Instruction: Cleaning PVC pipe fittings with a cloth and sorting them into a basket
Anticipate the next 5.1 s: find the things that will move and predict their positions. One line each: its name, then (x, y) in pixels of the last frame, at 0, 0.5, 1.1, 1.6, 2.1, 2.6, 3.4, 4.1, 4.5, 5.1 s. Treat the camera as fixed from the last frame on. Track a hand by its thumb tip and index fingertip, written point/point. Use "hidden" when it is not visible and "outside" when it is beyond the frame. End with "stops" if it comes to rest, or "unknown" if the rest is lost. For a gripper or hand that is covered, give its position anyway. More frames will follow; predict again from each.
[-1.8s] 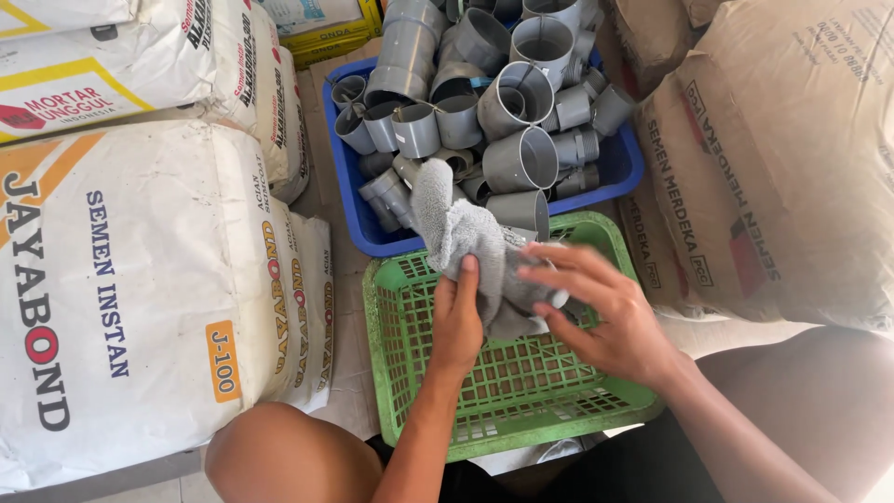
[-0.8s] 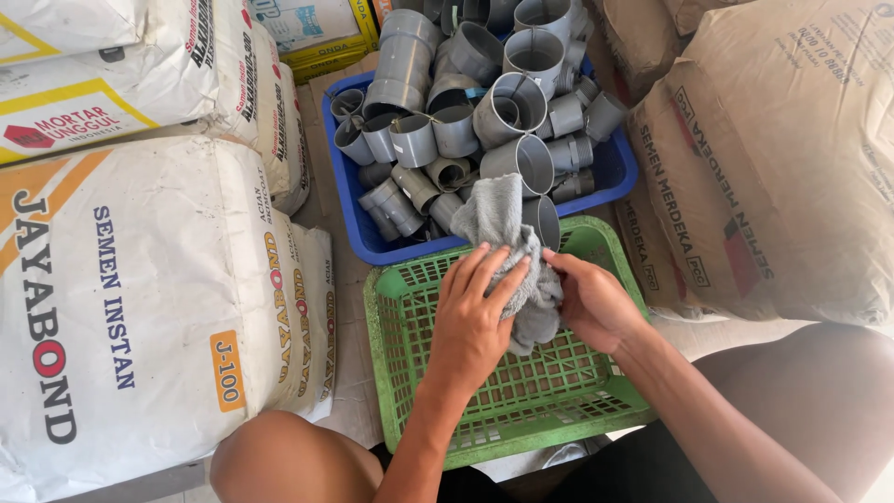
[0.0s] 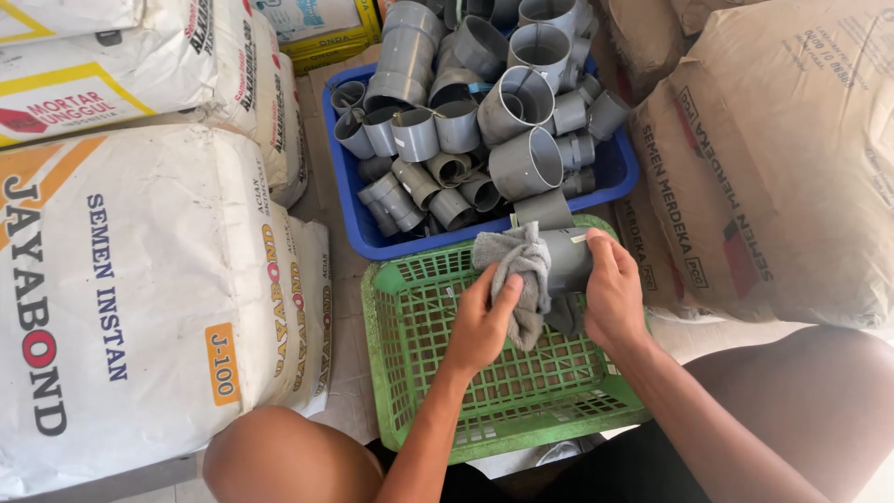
gray cleaning cloth: (518, 274) (555, 340) (464, 259) (479, 269) (485, 259) (525, 321) (575, 253) (560, 288) (527, 312) (542, 323)
gray PVC coupling marked 2½: (564, 260) (550, 256) (539, 259) (534, 266) (549, 262) (497, 250) (491, 245) (481, 251) (502, 265) (507, 259)
left hand: (518, 285)/(532, 286) (530, 306)/(548, 314) (433, 240)/(434, 230) (537, 293)/(533, 279) (487, 267)/(482, 269) (474, 263)/(489, 282) (474, 256)/(475, 231) (462, 258)/(467, 239) (490, 271)/(491, 257) (494, 274)/(494, 252)
right hand: (589, 233)/(572, 240) (578, 227)/(562, 244) (563, 237)/(557, 263) (558, 254)/(558, 281) (573, 237)/(556, 262) (543, 282)/(497, 268) (609, 233)/(649, 202) (555, 283)/(567, 265) (504, 320)/(515, 295) (535, 272)/(526, 270)

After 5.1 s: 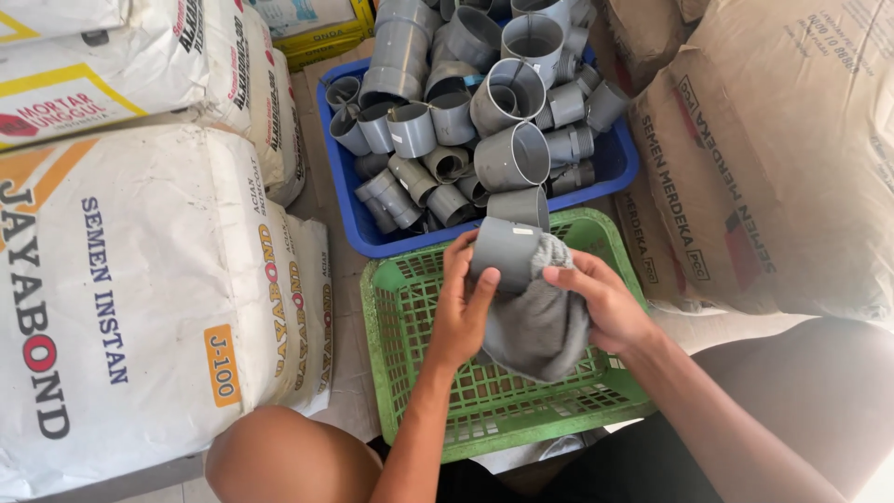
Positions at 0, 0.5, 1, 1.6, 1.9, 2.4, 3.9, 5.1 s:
gray cleaning cloth: (542, 319) (556, 242) (498, 254) (503, 269) (500, 270) (505, 280) (483, 273) (540, 447)
gray PVC coupling marked 2½: (506, 254) hidden hidden hidden hidden hidden (521, 243) (543, 229)
left hand: (492, 270)/(493, 247) (560, 338)/(520, 235) (471, 288)/(469, 264) (453, 261)/(472, 262) (457, 264)/(470, 281) (504, 287)/(494, 261) (469, 224)/(499, 286) (641, 416)/(569, 402)
right hand: (534, 268)/(524, 265) (611, 268)/(568, 230) (553, 258)/(544, 254) (556, 267)/(555, 286) (548, 274)/(547, 265) (522, 301)/(541, 243) (545, 252)/(544, 260) (565, 233)/(565, 242)

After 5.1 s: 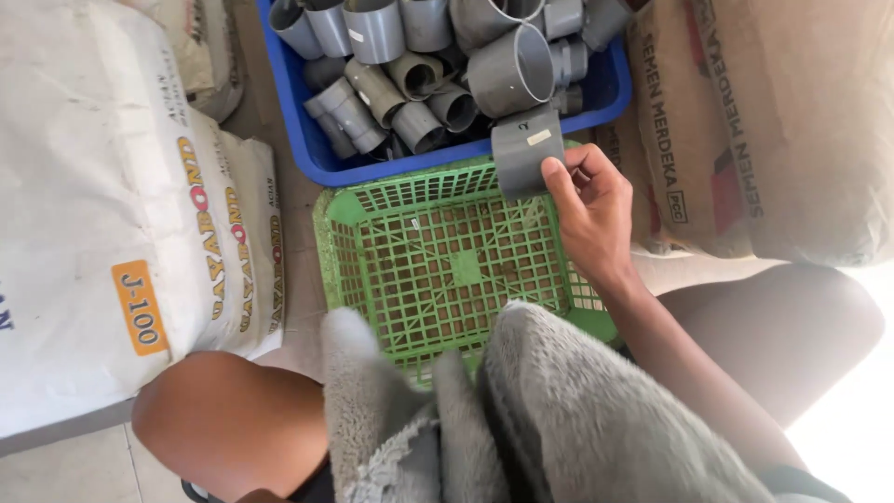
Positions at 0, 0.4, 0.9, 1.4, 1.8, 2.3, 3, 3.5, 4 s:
gray cleaning cloth: (538, 419) (450, 204) (458, 170) (459, 154) (475, 177) (481, 190) (501, 204) (537, 208) (517, 204)
gray PVC coupling marked 2½: (528, 155) (533, 145) (522, 152) (520, 152) (538, 141) (532, 145) (489, 134) (464, 173) (477, 175)
left hand: (677, 387)/(574, 362) (446, 140)/(413, 151) (511, 147)/(517, 189) (508, 179)/(518, 172) (468, 169)/(474, 190) (491, 183)/(501, 209) (435, 169)/(437, 142) (427, 159)/(449, 167) (466, 157)/(484, 167)
right hand: (553, 161)/(552, 172) (561, 153)/(554, 162) (548, 169)/(540, 176) (542, 172)/(532, 177) (565, 151)/(554, 157) (562, 156)/(553, 158) (523, 194)/(534, 134) (576, 191)/(579, 118) (493, 226)/(499, 222)

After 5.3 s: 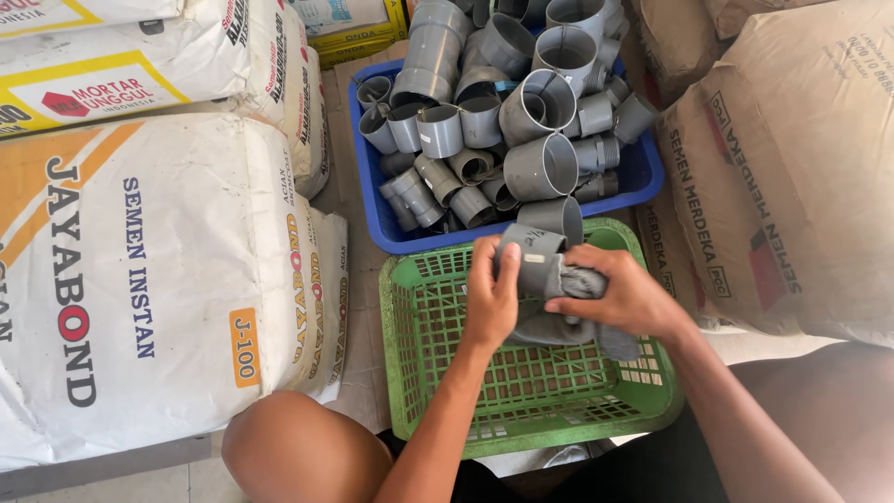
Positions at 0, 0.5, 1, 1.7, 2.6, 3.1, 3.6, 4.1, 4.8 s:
gray cleaning cloth: (570, 300) (548, 289) (620, 261) (537, 272) (544, 303) (543, 302) (555, 300) (547, 301) (536, 259)
gray PVC coupling marked 2½: (532, 258) (523, 251) (526, 256) hidden (535, 260) (545, 252) (569, 245) (536, 251) (531, 235)
left hand: (511, 245)/(520, 256) (504, 245)/(510, 256) (510, 254)/(516, 265) (522, 264)/(527, 268) (511, 252)/(522, 261) (516, 260)/(518, 237) (529, 264)/(524, 251) (511, 247)/(513, 240) (525, 261)/(533, 239)
right hand: (558, 312)/(560, 281) (520, 301)/(540, 267) (639, 239)/(673, 190) (533, 329)/(519, 285) (507, 318)/(529, 282) (541, 276)/(560, 278) (571, 244)/(575, 250) (560, 315)/(552, 261) (550, 317)/(528, 268)

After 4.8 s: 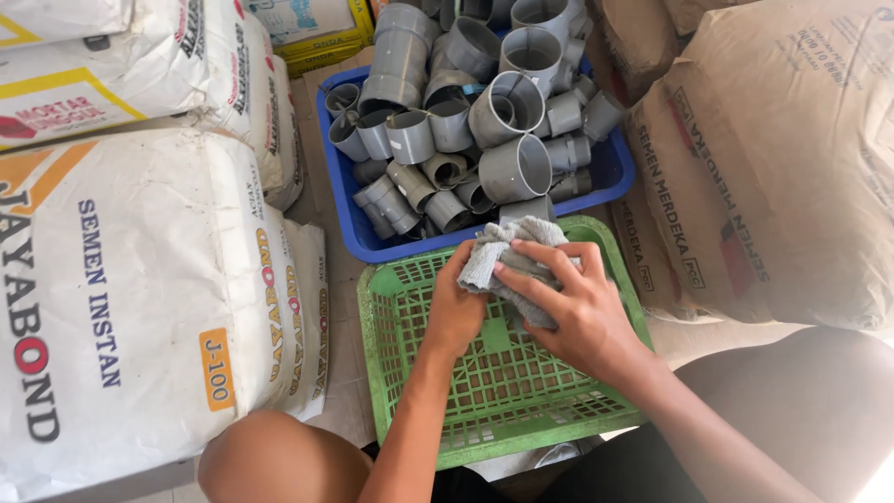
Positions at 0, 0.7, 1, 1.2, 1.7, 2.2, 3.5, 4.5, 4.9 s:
gray cleaning cloth: (510, 263) (527, 276) (493, 284) (550, 327) (563, 282) (567, 279) (518, 301) (465, 251) (485, 249)
gray PVC coupling marked 2½: (504, 238) (498, 222) (489, 229) (492, 227) (486, 218) (477, 215) (512, 252) (534, 248) (530, 251)
left hand: (499, 264)/(506, 243) (487, 253)/(486, 241) (465, 263)/(463, 243) (464, 250)/(465, 237) (485, 248)/(473, 238) (468, 236)/(464, 224) (456, 255)/(453, 247) (443, 270)/(440, 246) (480, 259)/(490, 248)
right hand: (527, 320)/(501, 272) (544, 292)/(549, 254) (510, 318)/(485, 276) (553, 298)/(528, 257) (581, 280)/(563, 227) (588, 245)/(593, 192) (504, 292)/(543, 239) (529, 291)/(536, 214) (521, 289)/(530, 217)

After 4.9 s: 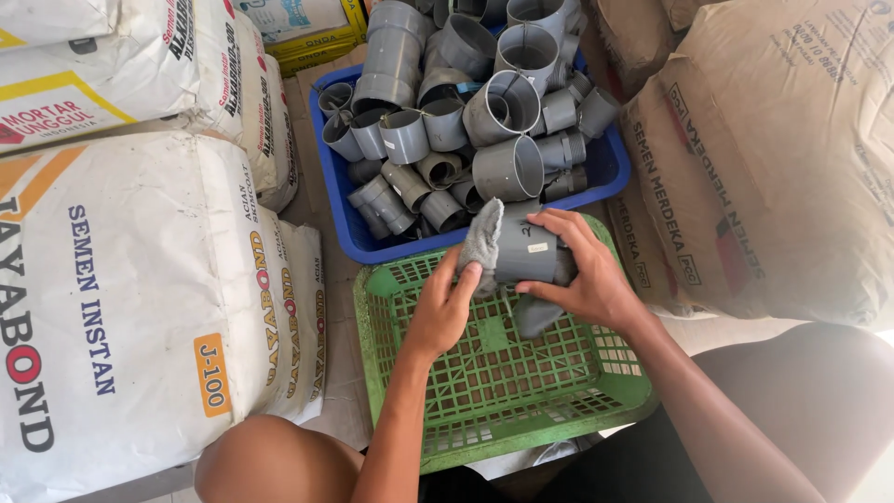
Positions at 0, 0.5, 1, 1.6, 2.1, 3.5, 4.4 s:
gray cleaning cloth: (482, 249) (479, 263) (402, 259) (491, 220) (457, 307) (475, 327) (523, 296)
gray PVC coupling marked 2½: (528, 250) (529, 242) (555, 237) (544, 255) (532, 237) (537, 235) (536, 225)
left hand: (477, 260)/(488, 248) (502, 276)/(477, 223) (359, 262)/(346, 239) (497, 272)/(517, 211) (412, 310)/(421, 246) (476, 316)/(489, 294) (472, 238)/(505, 244)
right hand: (519, 289)/(527, 216) (526, 282)/(534, 209) (550, 278)/(553, 201) (535, 287)/(547, 203) (539, 279)/(560, 179) (537, 275)/(544, 198) (538, 290)/(531, 255)

